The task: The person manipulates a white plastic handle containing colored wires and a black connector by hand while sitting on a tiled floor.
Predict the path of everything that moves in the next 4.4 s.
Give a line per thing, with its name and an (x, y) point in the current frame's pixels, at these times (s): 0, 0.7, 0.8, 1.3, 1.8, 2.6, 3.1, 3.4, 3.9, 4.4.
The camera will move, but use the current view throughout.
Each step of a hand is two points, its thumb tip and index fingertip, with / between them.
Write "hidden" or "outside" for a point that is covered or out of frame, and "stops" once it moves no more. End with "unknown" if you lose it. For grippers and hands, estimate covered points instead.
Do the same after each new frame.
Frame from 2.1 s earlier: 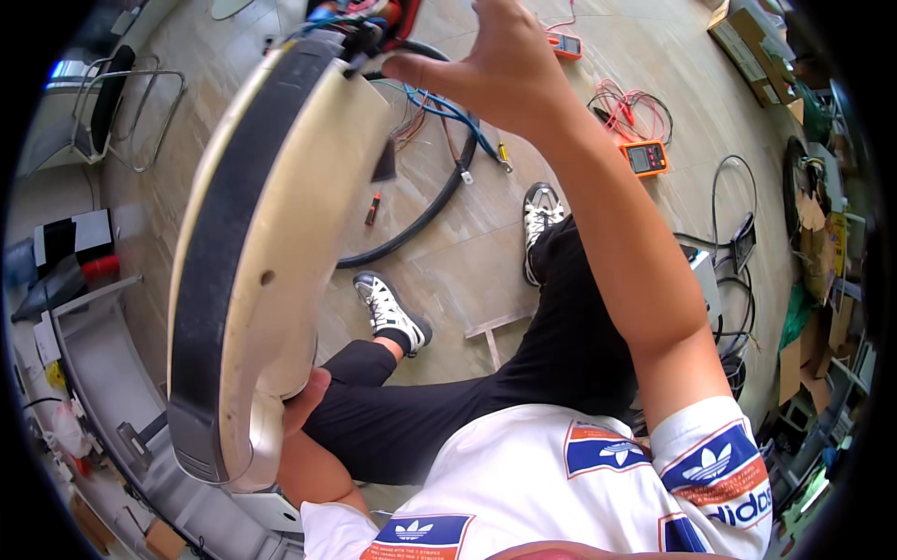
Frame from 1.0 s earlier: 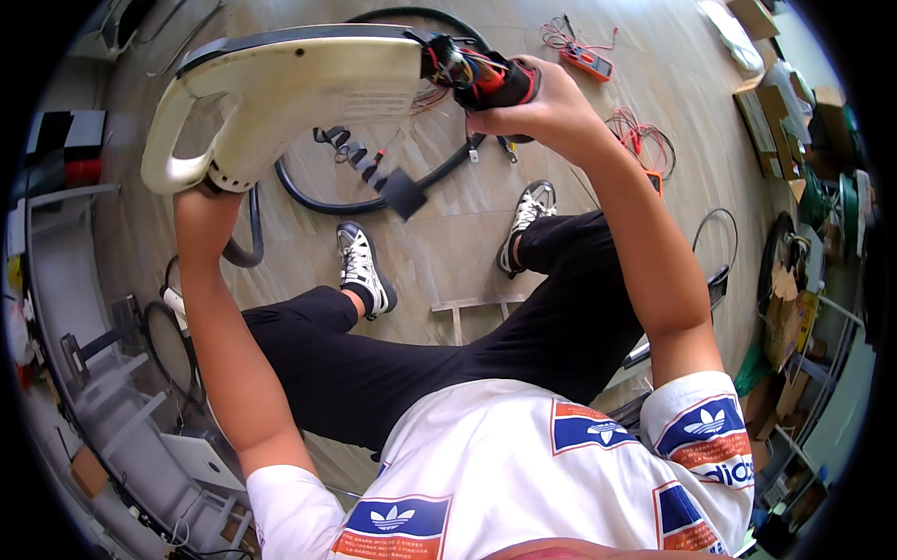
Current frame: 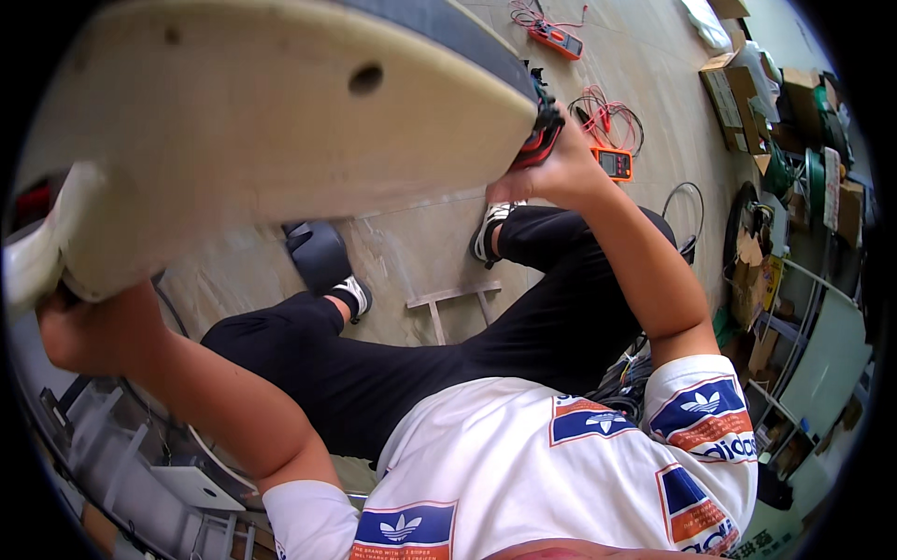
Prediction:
white charging gun handle with black connector: (294, 119) (302, 266) (308, 237) (308, 271) (293, 362) (290, 355) (292, 345) (279, 328) (275, 315) (302, 386)
left hand: (100, 212)/(61, 229) (71, 252)/(44, 260) (70, 252)/(43, 259) (67, 271)/(41, 277) (73, 293)/(46, 295) (81, 306)/(53, 301) (91, 331)/(61, 317) (98, 339)/(67, 322) (83, 314)/(52, 301) unknown
right hand: (482, 203)/(477, 97) (479, 247)/(456, 173) (481, 241)/(460, 169) (485, 256)/(464, 170) (490, 262)/(480, 166) (501, 264)/(493, 163) (504, 270)/(485, 159) (510, 280)/(486, 159) (512, 276)/(488, 159) (510, 266)/(500, 160)

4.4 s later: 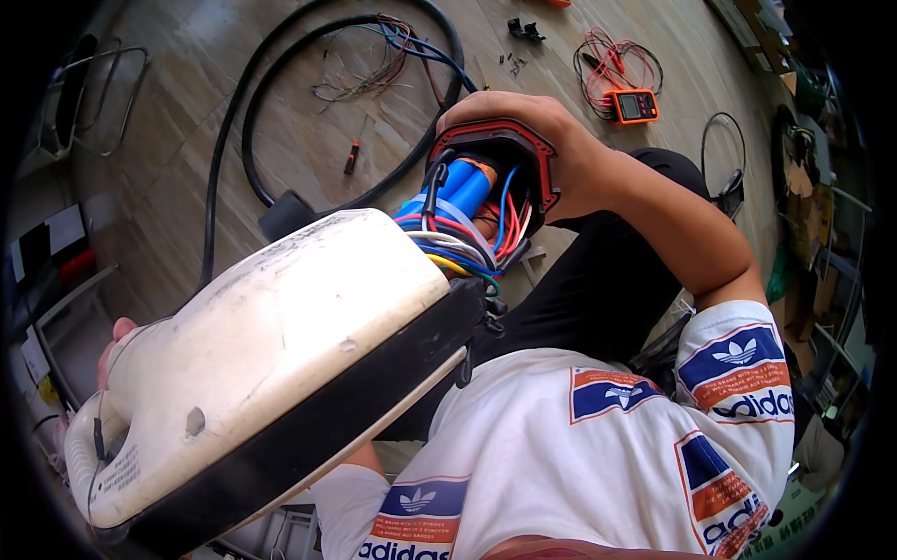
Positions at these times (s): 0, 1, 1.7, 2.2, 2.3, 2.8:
white charging gun handle with black connector: (308, 357) (278, 323) (251, 266) (259, 177) (267, 173) (272, 201)
right hand: (494, 226)/(443, 131) (495, 233)/(444, 135) (496, 232)/(446, 132) (485, 130)/(452, 59) (487, 125)/(454, 58) (506, 111)/(455, 86)

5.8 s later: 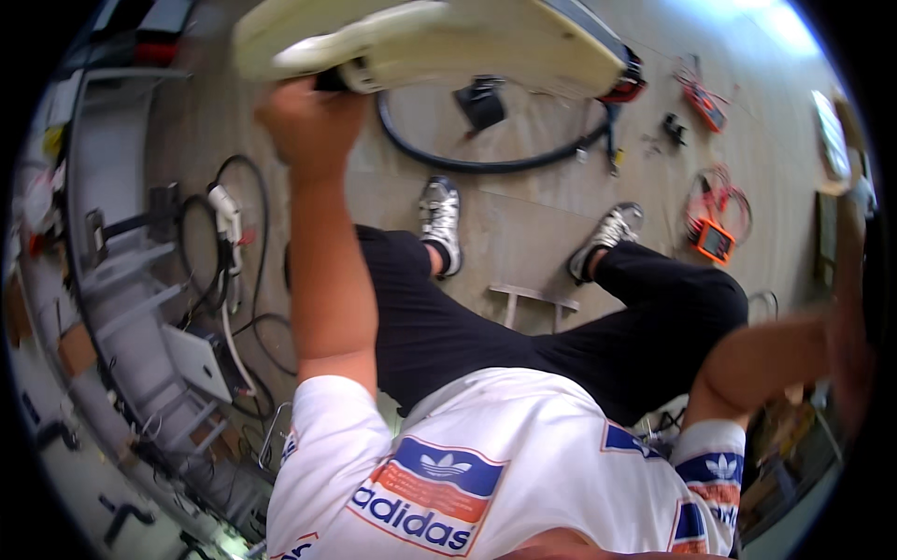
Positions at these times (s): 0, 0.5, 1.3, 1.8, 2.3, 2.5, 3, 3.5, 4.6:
white charging gun handle with black connector: (455, 42) (403, 72) (449, 11) outside outside outside (517, 6) (593, 106) (643, 241)
left hand: (360, 53)/(333, 40) (249, 86)/(232, 76) (332, 59)/(312, 49) (365, 50)/(349, 41) (363, 50)/(346, 44) (381, 54)/(361, 53) (425, 89)/(395, 83) (496, 176)/(489, 146) (635, 242)/(629, 198)

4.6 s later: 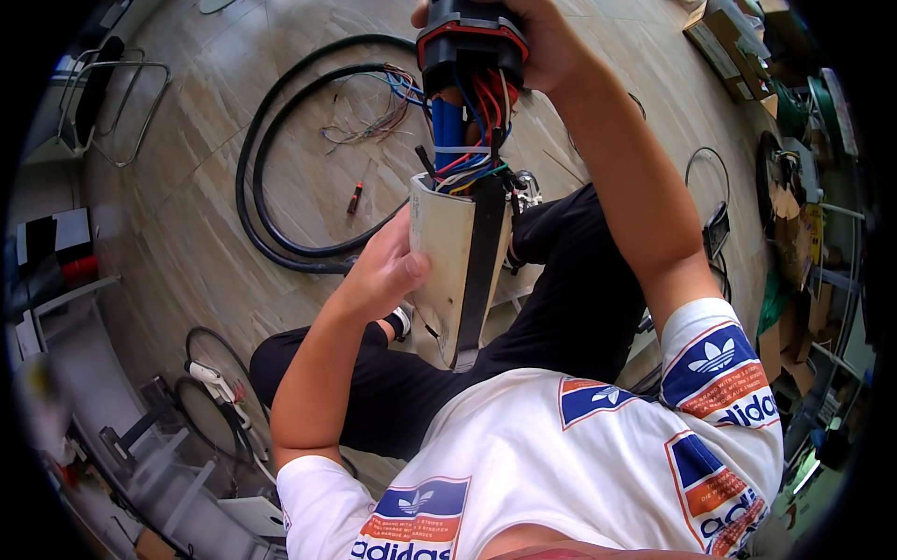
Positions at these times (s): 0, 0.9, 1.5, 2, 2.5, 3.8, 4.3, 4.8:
white charging gun handle with black connector: (460, 238) (426, 232) (401, 208) (388, 197) (399, 207) (395, 198) (396, 200) (401, 202)
left hand: (424, 258)/(453, 198) (382, 335)/(434, 232) (323, 309)/(413, 224) (297, 290)/(414, 224) (312, 298)/(409, 225) (322, 289)/(404, 219) (319, 281)/(407, 218) (325, 285)/(415, 227)
right hand: outside/(432, 14) outside/(388, 1) outside outside outside/(362, 4) outside outside outside

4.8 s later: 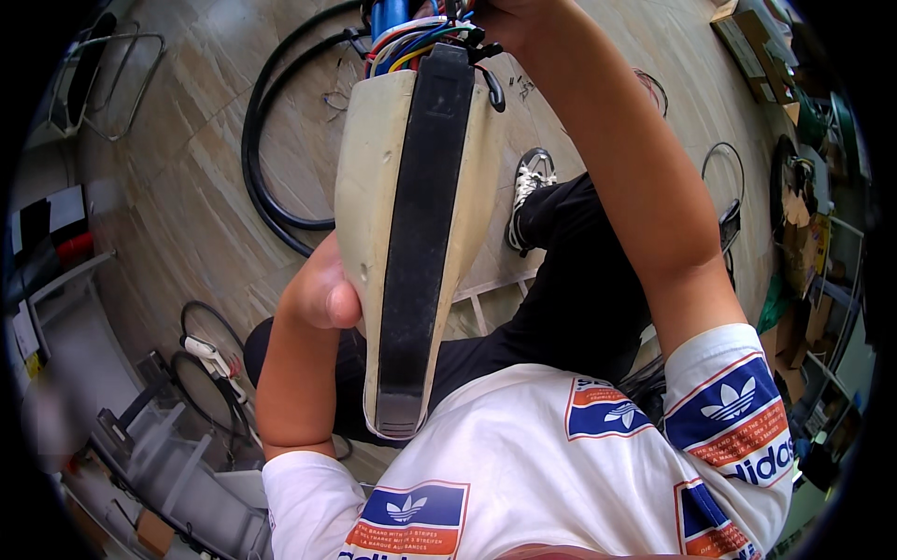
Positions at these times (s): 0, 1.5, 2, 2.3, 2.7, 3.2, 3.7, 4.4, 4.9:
white charging gun handle with black connector: (418, 196) (488, 209) (432, 156) (354, 92) (382, 106) (373, 258) (361, 300) (376, 313) (404, 304)
left hand: (324, 305)/(429, 218) (485, 287)/(499, 223) (438, 214)/(449, 178) (390, 122)/(402, 122) (336, 120)/(376, 157) (152, 170)/(214, 118) (161, 263)/(188, 212) (144, 297)/(158, 238) (170, 319)/(175, 261)
right hand: outside outside outside/(410, 32) (437, 239)/(464, 193) (433, 253)/(457, 246) (470, 344)/(480, 336) (468, 351)/(468, 340) (478, 350)/(473, 338) (488, 334)/(486, 326)

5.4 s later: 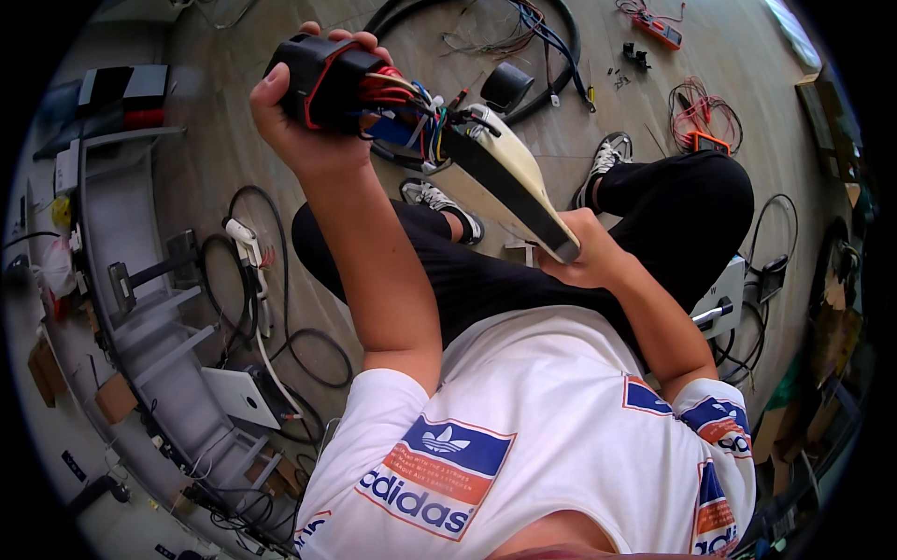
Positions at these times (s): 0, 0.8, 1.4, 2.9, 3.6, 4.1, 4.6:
white charging gun handle with black connector: (493, 165) (489, 157) (463, 107) (652, 119) (672, 118) (668, 118) (652, 129)
left hand: (269, 74)/(314, 26) (245, 65)/(297, 18) (250, 50)/outside (648, 129)/(620, 3) (660, 120)/(628, 6) (657, 122)/(627, 17) (644, 138)/(624, 33)
right hand: (545, 255)/(537, 238) (542, 285)/(538, 252) (557, 244)/(556, 231) (648, 146)/(635, 122) (644, 152)/(631, 124) (640, 152)/(625, 120) (631, 147)/(616, 113)

